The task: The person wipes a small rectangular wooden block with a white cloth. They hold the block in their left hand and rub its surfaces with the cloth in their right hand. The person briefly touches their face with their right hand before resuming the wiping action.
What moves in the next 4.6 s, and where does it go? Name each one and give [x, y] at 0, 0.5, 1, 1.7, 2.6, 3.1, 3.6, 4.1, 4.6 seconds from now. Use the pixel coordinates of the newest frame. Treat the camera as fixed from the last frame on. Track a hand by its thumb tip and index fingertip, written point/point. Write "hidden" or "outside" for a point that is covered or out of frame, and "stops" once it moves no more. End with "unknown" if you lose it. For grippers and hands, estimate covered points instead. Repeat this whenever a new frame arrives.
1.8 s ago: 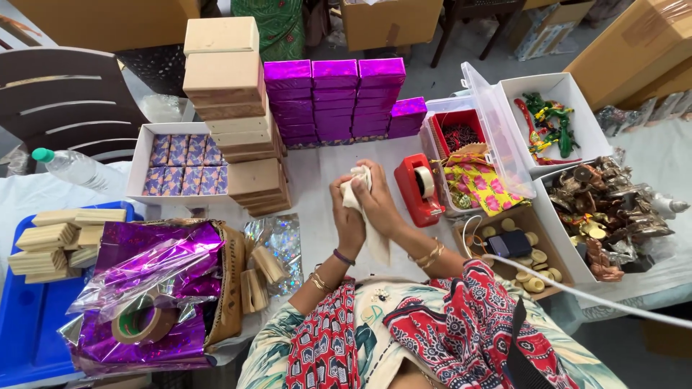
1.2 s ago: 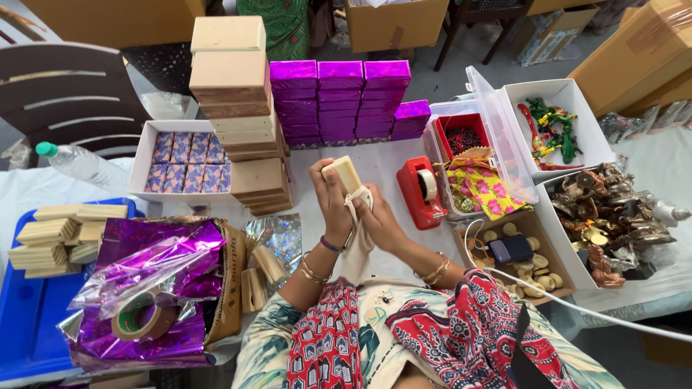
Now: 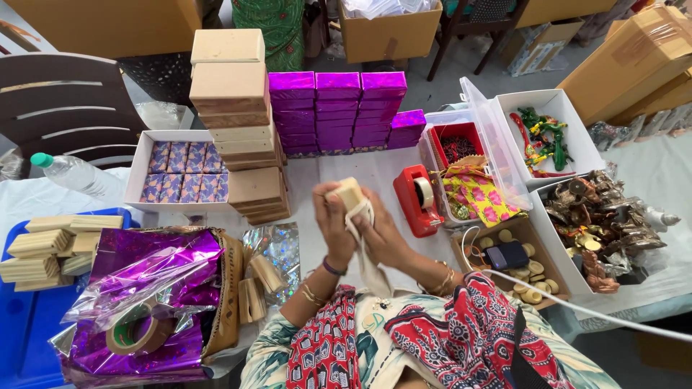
small wooden block: [353, 200] [359, 194] [357, 199] [362, 184] [369, 195] [372, 198] [399, 218] [386, 208] [385, 196]
white cloth: [365, 240] [369, 240] [369, 244] [378, 205] [395, 219] [388, 220] [400, 187] [395, 191] [389, 204]
left hand: [334, 198]/[343, 189] [345, 194]/[351, 189] [338, 197]/[346, 188] [354, 182]/[357, 165] [350, 191]/[362, 176] [347, 200]/[369, 192] [377, 197]/[387, 187] [367, 191]/[381, 184] [371, 195]/[374, 183]
right hand: [356, 216]/[358, 188] [365, 207]/[361, 186] [361, 218]/[360, 196] [374, 220]/[371, 191] [388, 220]/[385, 204] [388, 220]/[386, 205] [399, 182]/[400, 169] [393, 186]/[395, 177] [393, 203]/[393, 191]

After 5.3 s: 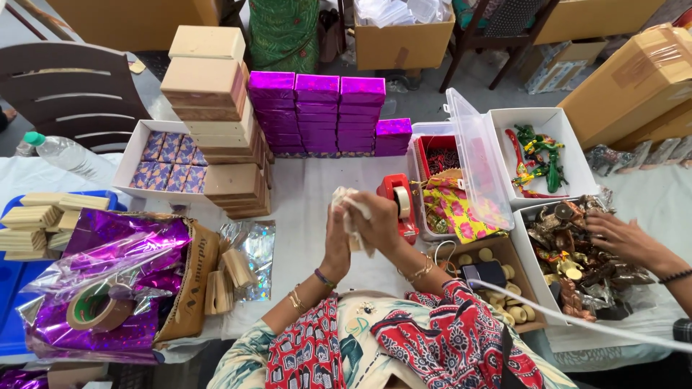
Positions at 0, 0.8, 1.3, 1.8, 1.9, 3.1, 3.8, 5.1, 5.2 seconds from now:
small wooden block: [353, 232] [351, 227] [351, 222] [363, 235] [360, 236] [346, 207] [360, 209] [348, 208] [350, 208]
white cloth: [349, 211] [354, 217] [348, 220] [357, 201] [357, 209] [352, 199] [342, 217] [328, 233] [350, 215]
left hand: [326, 208]/[347, 198] [332, 208]/[351, 201] [331, 206]/[347, 192] [342, 214]/[366, 212] [335, 211]/[357, 204] [346, 204]/[366, 200] [347, 219]/[352, 203] [333, 220]/[349, 205] [362, 240]/[356, 216]
right hand: [346, 206]/[348, 197] [346, 211]/[347, 201] [349, 225]/[350, 210] [368, 198]/[368, 186] [363, 214]/[366, 203] [359, 201]/[365, 184] [346, 229]/[350, 220] [343, 246]/[339, 236] [352, 226]/[349, 215]

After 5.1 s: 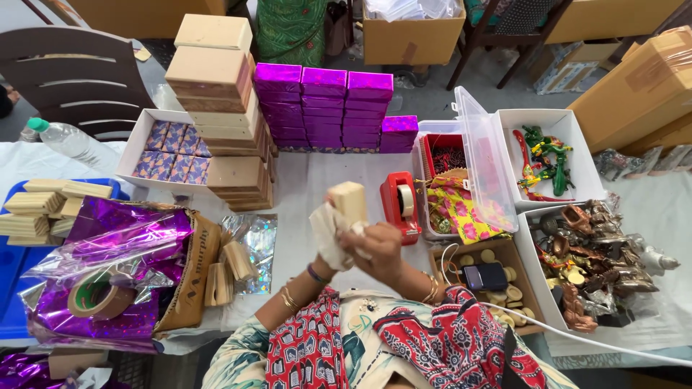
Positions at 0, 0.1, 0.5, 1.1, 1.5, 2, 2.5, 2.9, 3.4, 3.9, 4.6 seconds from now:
small wooden block: [350, 207] [352, 207] [360, 207] [365, 234] [358, 239] [353, 212] [379, 203] [379, 200] [376, 207] [361, 231] [377, 208]
white cloth: [330, 232] [353, 215] [346, 209] [349, 196] [343, 199] [361, 192] [325, 225] [331, 223] [339, 219] [350, 202] [340, 220]
left hand: [335, 219]/[351, 205] [364, 240]/[358, 216] [342, 215]/[347, 199] [345, 209]/[366, 200] [346, 214]/[355, 206] [373, 223]/[352, 197] [369, 230]/[366, 208] [369, 234]/[363, 207] [369, 239]/[366, 217] [372, 241]/[367, 226] [369, 244]/[367, 239]
right hand: [345, 246]/[341, 235] [355, 226]/[352, 215] [347, 231]/[348, 212] [357, 205]/[354, 188] [349, 207]/[345, 197] [379, 200]/[368, 194] [350, 234]/[342, 224] [347, 234]/[340, 212] [351, 232]/[345, 213] [359, 218]/[355, 199] [356, 226]/[349, 205]

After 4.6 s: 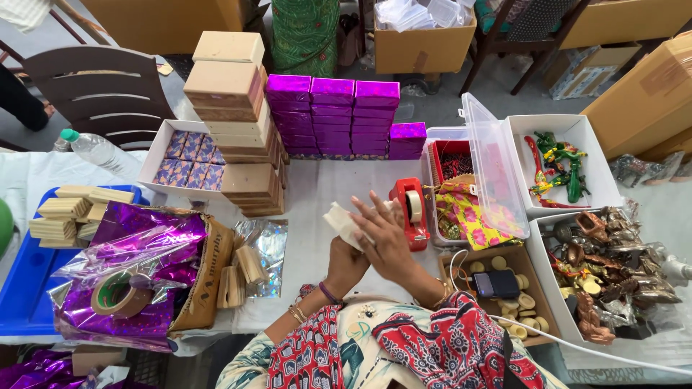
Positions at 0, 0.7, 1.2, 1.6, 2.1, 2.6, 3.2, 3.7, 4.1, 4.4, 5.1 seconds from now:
small wooden block: [382, 212] [372, 210] [376, 209] [374, 207] [376, 203] [359, 230] [364, 200] [343, 227] [353, 225] [355, 219] [360, 204]
white cloth: [344, 223] [331, 228] [327, 240] [327, 237] [335, 226] [352, 205] [327, 225] [351, 206] [349, 198] [340, 218] [367, 186]
left hand: [373, 247]/[371, 242] [365, 243]/[360, 228] [368, 242]/[363, 222] [368, 239]/[361, 218] [367, 239]/[358, 224] [367, 238]/[362, 229] [359, 235]/[356, 224] [355, 232]/[351, 219] [363, 231]/[356, 213] [365, 236]/[358, 215] [368, 219]/[361, 205]
right hand: [359, 228]/[354, 208] [351, 224]/[342, 205] [342, 239]/[330, 219] [344, 234]/[330, 215] [347, 229]/[333, 212] [358, 212]/[346, 194] [339, 228]/[332, 202] [344, 228]/[337, 204] [359, 213]/[356, 189] [351, 222]/[340, 207] [383, 195]/[369, 186]

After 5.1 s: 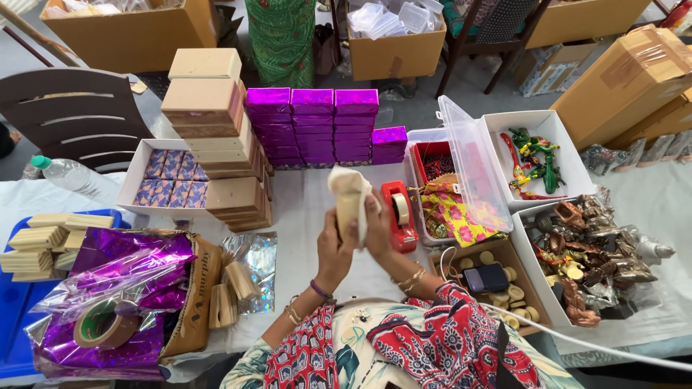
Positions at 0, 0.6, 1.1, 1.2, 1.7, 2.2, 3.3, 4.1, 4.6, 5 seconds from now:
small wooden block: [348, 211] [341, 211] [318, 212] [319, 214] [315, 226] [319, 216] [344, 229] [356, 215] [343, 204] [338, 191]
white cloth: [354, 192] [353, 197] [334, 219] [335, 222] [320, 214] [314, 226] [347, 205] [375, 188] [361, 200] [359, 208]
left hand: [358, 225]/[349, 212] [342, 219]/[340, 211] [321, 213]/[320, 204] [321, 209]/[322, 204] [297, 209]/[296, 201] [299, 211]/[302, 202] [328, 217]/[336, 220] [358, 222]/[348, 208] [342, 216]/[330, 193] [334, 207]/[318, 183]
right hand: [370, 200]/[355, 192] [356, 217]/[349, 201] [339, 223]/[333, 209] [336, 226]/[333, 212] [329, 242]/[325, 214] [334, 250]/[325, 221] [344, 225]/[335, 220] [371, 197]/[368, 184] [353, 207]/[363, 173] [356, 199]/[357, 176]

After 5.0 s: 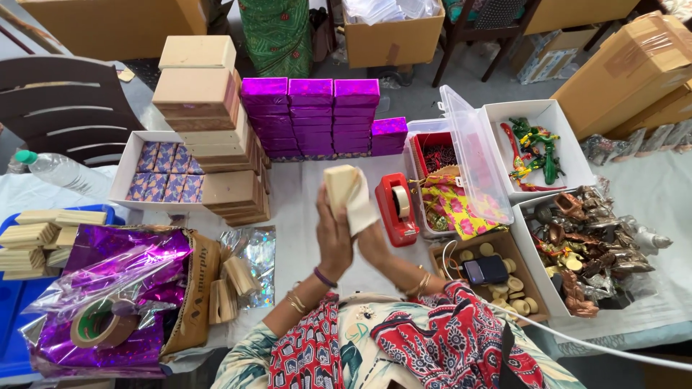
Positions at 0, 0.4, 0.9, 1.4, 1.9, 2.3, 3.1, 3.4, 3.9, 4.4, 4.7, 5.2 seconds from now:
small wooden block: [342, 190] [336, 194] [343, 197] [341, 191] [340, 193] [358, 233] [349, 222] [337, 206] [324, 202] [318, 201] [340, 210] [334, 200]
white cloth: [362, 206] [361, 222] [365, 218] [358, 218] [354, 216] [353, 203] [348, 210] [367, 199] [330, 227] [337, 223] [346, 191] [351, 203]
left hand: [338, 207]/[321, 183] [333, 211]/[318, 187] [341, 212]/[327, 189] [338, 207]/[324, 184] [337, 209]/[324, 185] [354, 214]/[339, 197] [341, 208]/[332, 201] [336, 209]/[329, 208] [329, 215]/[329, 203] [314, 211]/[310, 190] [337, 222]/[332, 201] [327, 210]/[321, 191]
right hand: [359, 198]/[360, 174] [351, 222]/[352, 197] [355, 221]/[358, 196] [356, 224]/[357, 200] [358, 219]/[357, 195] [363, 201]/[352, 201] [353, 217]/[354, 199] [367, 207]/[364, 192] [344, 241]/[336, 225] [340, 236]/[330, 210] [344, 204]/[343, 173] [343, 219]/[340, 193]

